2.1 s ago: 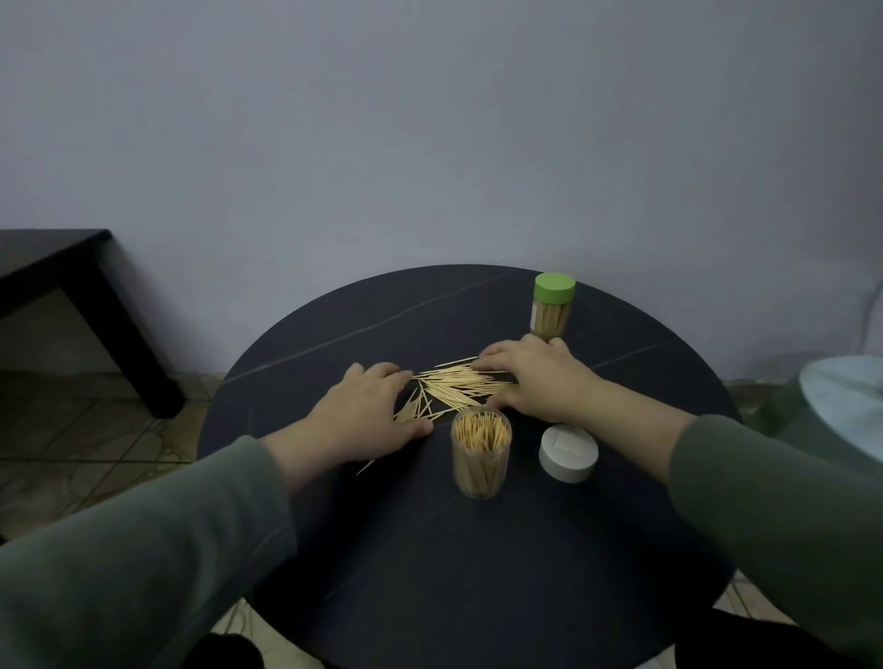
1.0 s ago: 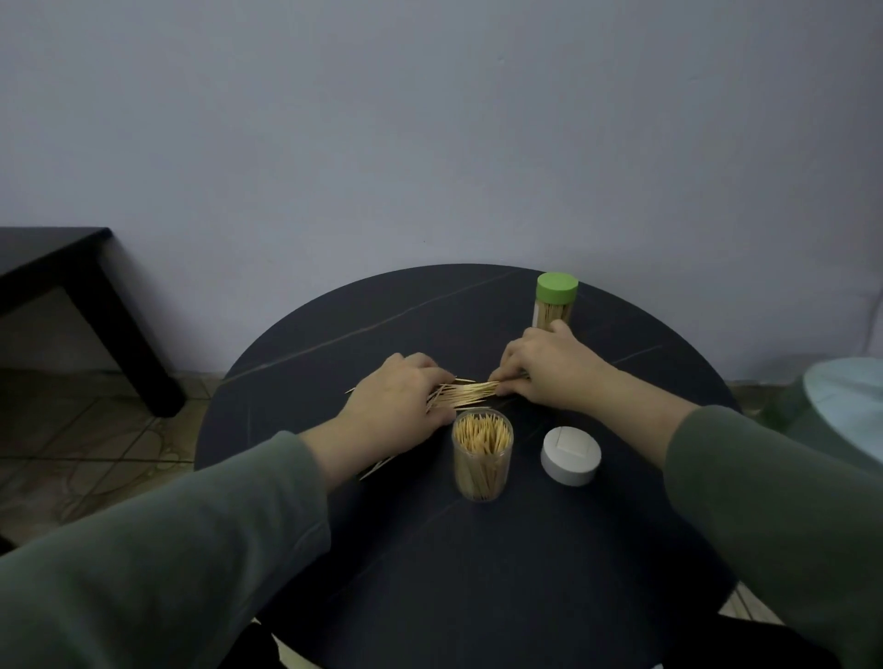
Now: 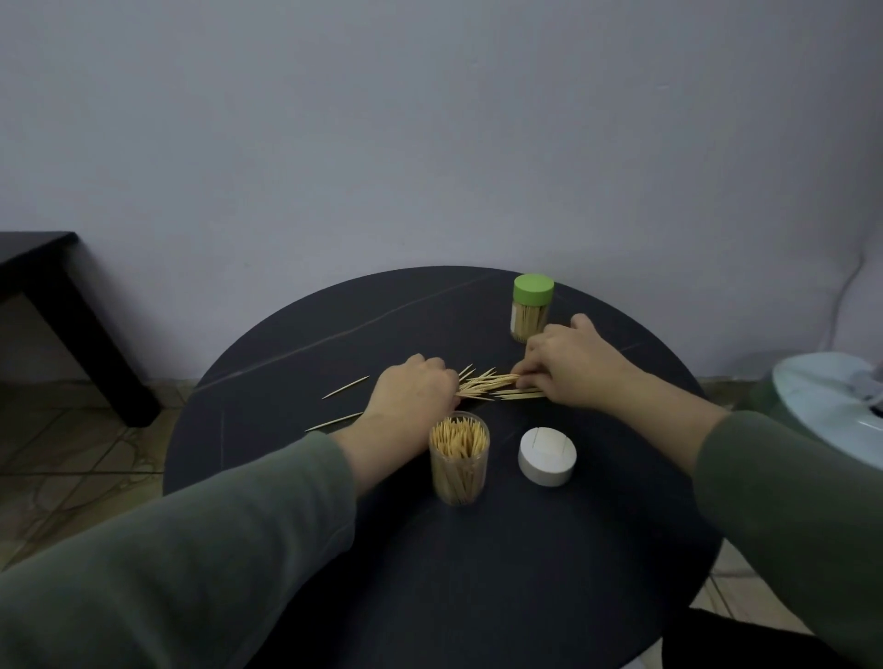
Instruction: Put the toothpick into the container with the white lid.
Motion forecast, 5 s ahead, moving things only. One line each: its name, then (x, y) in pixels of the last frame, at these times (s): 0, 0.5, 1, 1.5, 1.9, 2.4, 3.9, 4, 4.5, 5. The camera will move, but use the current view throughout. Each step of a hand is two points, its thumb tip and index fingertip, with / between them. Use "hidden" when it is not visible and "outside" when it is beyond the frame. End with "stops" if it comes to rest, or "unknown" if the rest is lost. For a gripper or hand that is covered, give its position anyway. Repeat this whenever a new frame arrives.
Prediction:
pile of loose toothpicks: (486, 386) (494, 388) (450, 400) stops
small bunch of toothpicks: hidden hidden (455, 376) (443, 346) (439, 329) (434, 381) (452, 408) (453, 410) (460, 429) hidden
small bunch of toothpicks: hidden hidden (509, 374) (491, 347) (472, 336) (469, 380) (464, 420) (463, 421) (473, 429) hidden
left hand: (464, 388)/(457, 374) (466, 385)/(464, 371) (452, 373)/(452, 368) (440, 359)/(440, 357) (444, 340)/(458, 339) (443, 398)/(457, 390) (458, 386)/(466, 385) (455, 392)/(467, 380) (473, 448)/(490, 388) (458, 458)/(477, 402)
right hand: (513, 374)/(503, 365) (525, 372)/(510, 359) (514, 368)/(509, 361) (493, 355)/(491, 353) (469, 339)/(453, 334) (453, 391)/(442, 387) (452, 472)/(440, 381) (448, 468)/(441, 392) (454, 458)/(457, 426) (449, 454)/(447, 418)

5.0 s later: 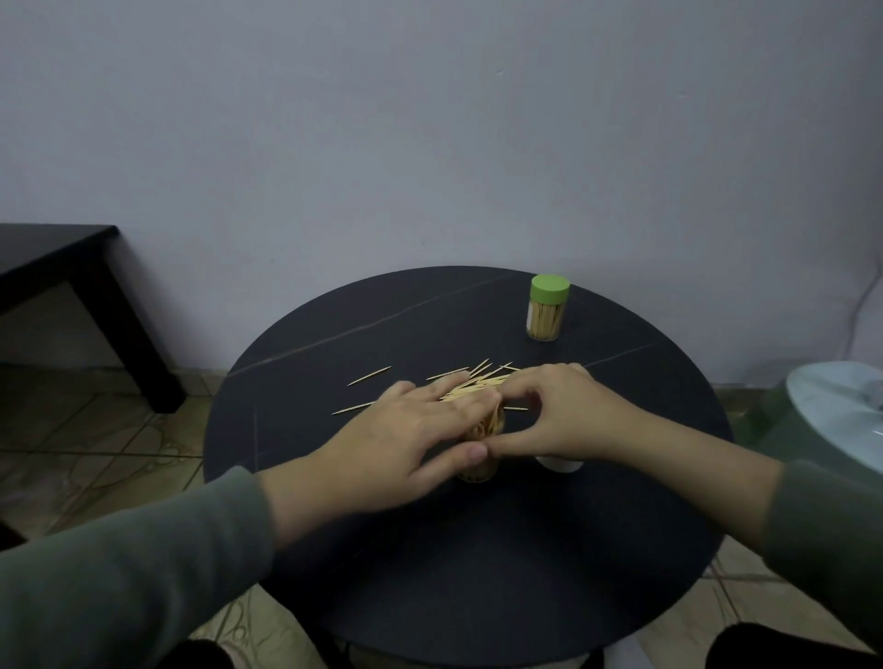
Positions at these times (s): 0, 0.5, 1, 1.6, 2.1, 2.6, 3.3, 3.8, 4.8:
pile of loose toothpicks: (472, 383) (472, 383) (472, 383) (450, 390) (455, 385) stops
small bunch of toothpicks: hidden hidden hidden hidden hidden (438, 385) (462, 333) (466, 368) (470, 409)
small bunch of toothpicks: hidden hidden hidden hidden hidden (492, 385) (493, 335) (505, 332) (485, 408)
left hand: (478, 438)/(496, 389) (478, 464)/(496, 409) (437, 410)/(425, 368) (421, 404)/(413, 409) (429, 393)/(417, 396) (427, 387)/(419, 394) (469, 321)/(475, 316) (464, 355)/(473, 350) (475, 389)/(482, 333)
right hand: (470, 435)/(467, 404) (468, 443)/(459, 405) (517, 401)/(510, 370) (472, 385)/(457, 364) (479, 379)/(469, 372) (493, 376)/(482, 367) (491, 343)/(480, 329) (503, 335)/(491, 326) (486, 408)/(471, 375)

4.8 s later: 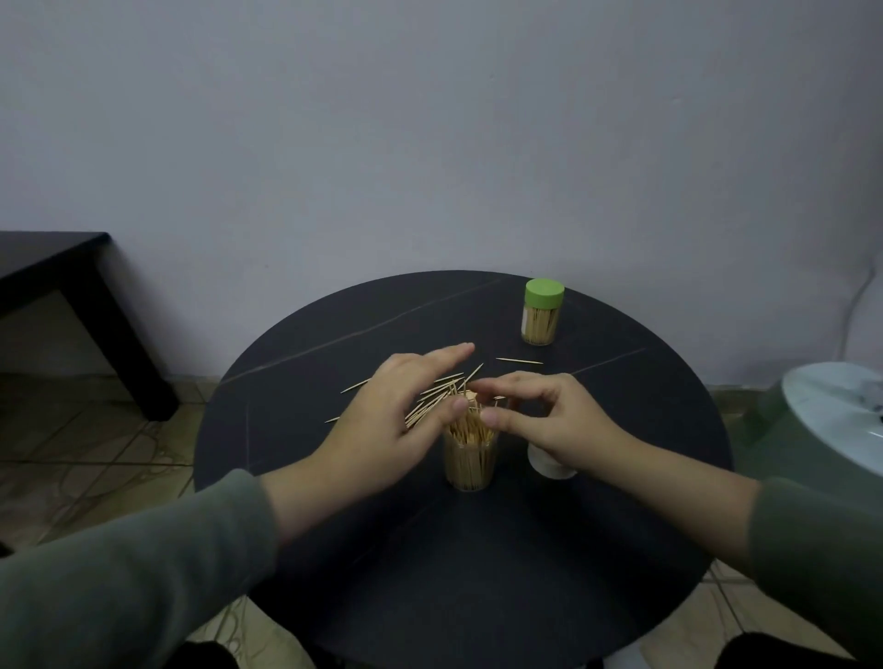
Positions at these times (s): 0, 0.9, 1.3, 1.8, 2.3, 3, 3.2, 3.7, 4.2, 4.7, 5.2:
pile of loose toothpicks: (435, 399) (435, 399) (435, 399) (435, 399) (512, 382) (499, 376) (499, 380) (500, 384) (489, 389) (350, 419) (350, 419)
small bunch of toothpicks: hidden hidden hidden hidden hidden hidden hidden hidden hidden (458, 377) (451, 327)
small bunch of toothpicks: hidden hidden hidden hidden hidden hidden hidden hidden hidden (513, 369) (500, 331)
left hand: (469, 397)/(475, 340) (478, 429)/(486, 383) (488, 447)/(504, 405) (439, 400)/(450, 391) (509, 424)/(507, 417) (485, 386)/(485, 374) (486, 385)/(487, 379) (482, 386)/(484, 380) (471, 382)/(467, 385) (452, 369)/(454, 365) (452, 335)/(461, 330)
right hand: (481, 416)/(465, 382) (480, 455)/(461, 414) (475, 451)/(459, 413) (571, 402)/(543, 383) (544, 393)/(540, 387) (521, 376)/(503, 350) (524, 377)/(506, 364) (536, 379)/(521, 378) (516, 385)/(504, 378) (521, 368)/(510, 367) (498, 343)/(483, 332)

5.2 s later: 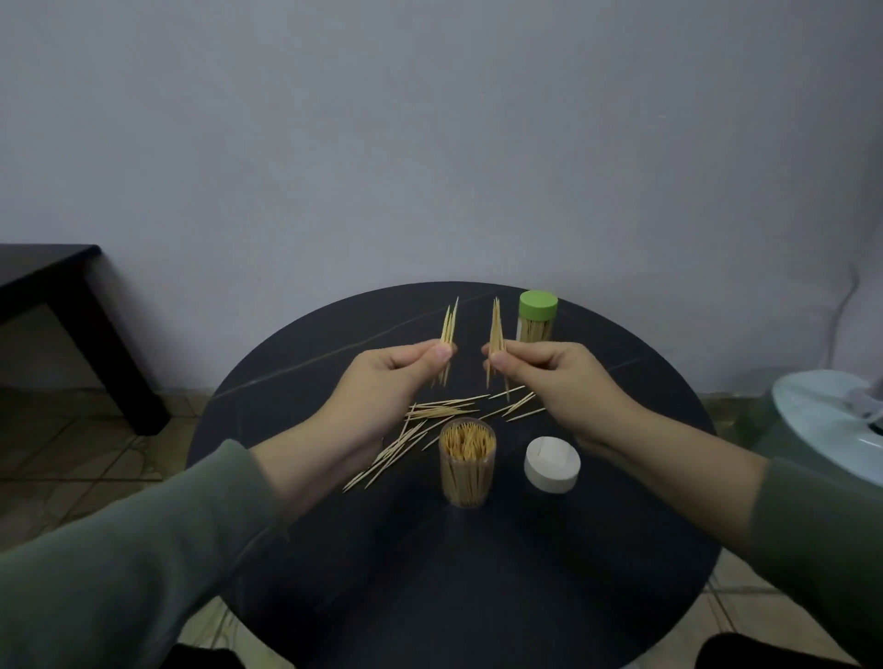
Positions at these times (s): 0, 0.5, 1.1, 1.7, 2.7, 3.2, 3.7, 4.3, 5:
small bunch of toothpicks: (447, 341) (457, 391) (456, 422) (465, 443) hidden hidden hidden hidden hidden
small bunch of toothpicks: (495, 343) (476, 388) (468, 414) (482, 438) hidden hidden hidden hidden hidden
left hand: (448, 348)/(457, 343) (458, 406)/(472, 399) (452, 435)/(468, 415) (486, 467)/(496, 387) (471, 467)/(486, 411) (396, 461)/(389, 431) (387, 437)/(390, 435) (435, 425)/(429, 379) (439, 415)/(425, 367)
right hand: (494, 356)/(479, 345) (471, 403)/(454, 393) (465, 424)/(457, 403) (476, 474)/(458, 407) (468, 473)/(460, 426) (518, 411)/(495, 395) (496, 400)/(490, 398) (464, 392)/(455, 378) (455, 405)/(449, 386)

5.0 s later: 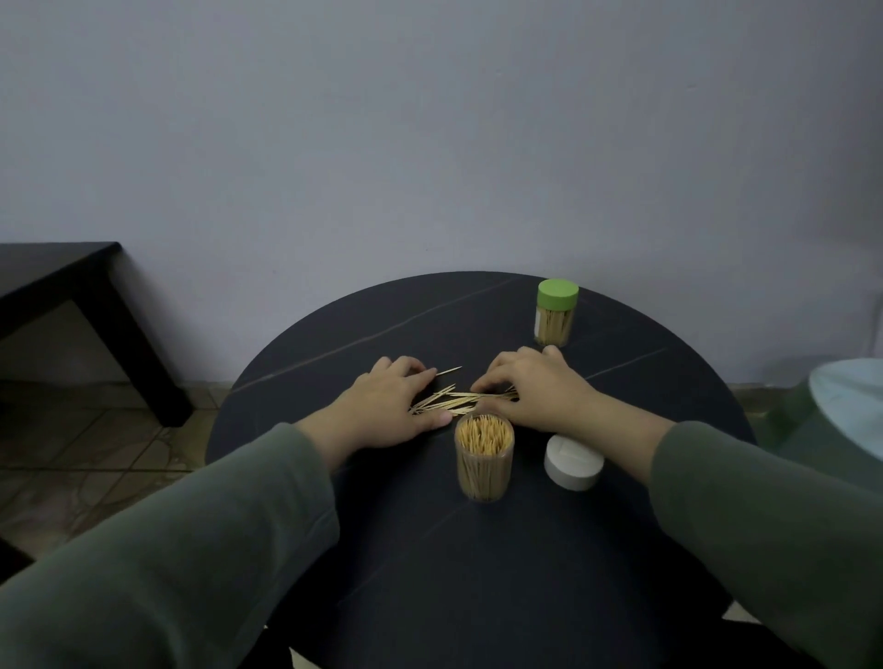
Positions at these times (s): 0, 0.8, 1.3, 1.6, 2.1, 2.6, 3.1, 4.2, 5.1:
pile of loose toothpicks: (451, 401) (489, 397) (486, 395) (489, 397) (464, 409) stops
small bunch of toothpicks: hidden hidden hidden hidden (460, 391) (463, 344) (474, 378) (486, 427) (478, 430)
small bunch of toothpicks: hidden hidden hidden hidden (512, 389) (517, 335) (498, 378) (502, 422) (497, 431)
left hand: (454, 410)/(440, 360) (458, 397)/(462, 387) (464, 390)/(461, 379) (465, 387)/(467, 376) (456, 381)/(459, 374) (464, 344)/(471, 333) (477, 389)/(491, 381) (502, 444)/(514, 366) (477, 438)/(489, 386)
right hand: (471, 400)/(465, 379) (517, 385)/(503, 374) (508, 387)/(498, 374) (511, 390)/(502, 377) (519, 384)/(511, 377) (518, 348)/(510, 343) (493, 395)/(485, 390) (480, 478)/(473, 408) (466, 470)/(457, 414)

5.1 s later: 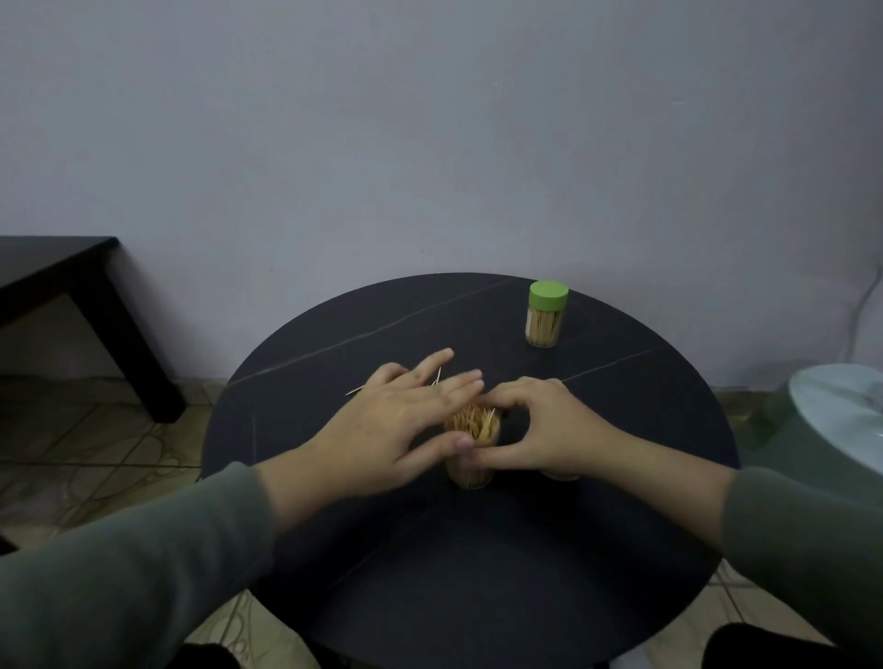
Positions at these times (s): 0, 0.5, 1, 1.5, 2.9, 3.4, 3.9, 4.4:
pile of loose toothpicks: (436, 378) (436, 378) (436, 378) (394, 406) (413, 398) (419, 399) (435, 395) (446, 391)
left hand: (468, 427)/(481, 380) (473, 454)/(490, 417) (369, 439)/(345, 385) (343, 429)/(346, 407) (403, 412)/(408, 394) (399, 402)/(401, 402) (408, 393)/(409, 396) (413, 393)/(405, 389)
right hand: (457, 457)/(449, 407) (461, 453)/(450, 417) (492, 396)/(469, 362) (487, 389)/(490, 372) (438, 398)/(432, 371) (444, 390)/(438, 382) (462, 385)/(458, 376) (476, 376)/(471, 366)

